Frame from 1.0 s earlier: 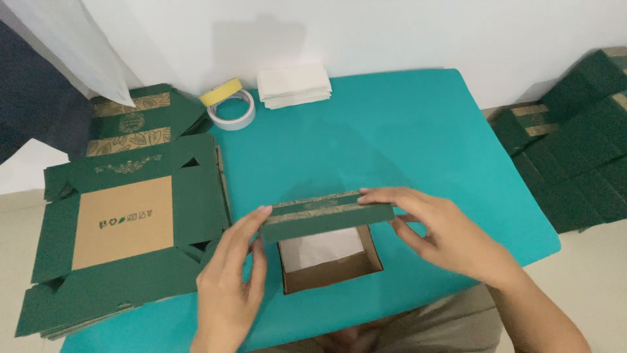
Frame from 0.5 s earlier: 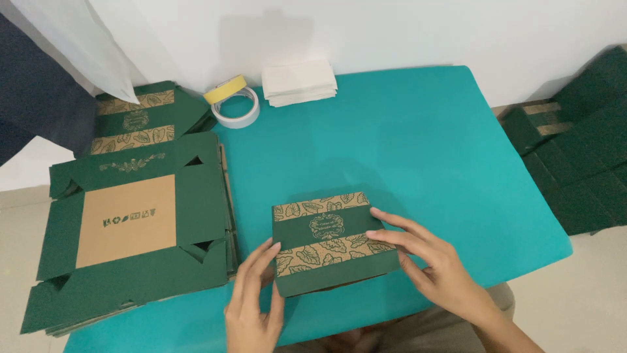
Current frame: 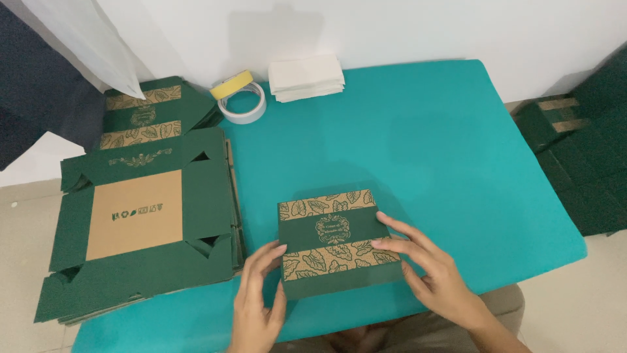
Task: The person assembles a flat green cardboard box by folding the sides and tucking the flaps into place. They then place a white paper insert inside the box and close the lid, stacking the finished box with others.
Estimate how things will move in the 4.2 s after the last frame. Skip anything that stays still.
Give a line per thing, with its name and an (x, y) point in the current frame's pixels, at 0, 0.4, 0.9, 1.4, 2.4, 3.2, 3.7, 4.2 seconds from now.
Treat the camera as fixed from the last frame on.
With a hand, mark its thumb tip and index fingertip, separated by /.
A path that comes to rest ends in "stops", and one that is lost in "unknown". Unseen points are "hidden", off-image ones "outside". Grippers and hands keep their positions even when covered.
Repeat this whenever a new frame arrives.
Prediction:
green cardboard box with leaf pattern: (336, 241) (336, 244) (335, 240) (333, 240) (333, 244) (329, 240) (330, 244) (349, 220)
left hand: (280, 280)/(284, 247) (296, 292)/(290, 251) (297, 291)/(291, 254) (296, 291)/(291, 254) (303, 297)/(292, 256) (321, 236)/(310, 196) (307, 243)/(275, 203) (322, 256)/(301, 223)
right hand: (405, 255)/(376, 246) (391, 286)/(372, 254) (387, 275)/(368, 258) (386, 272)/(368, 258) (395, 282)/(387, 270) (337, 241)/(343, 194) (358, 247)/(365, 194) (409, 257)/(406, 222)

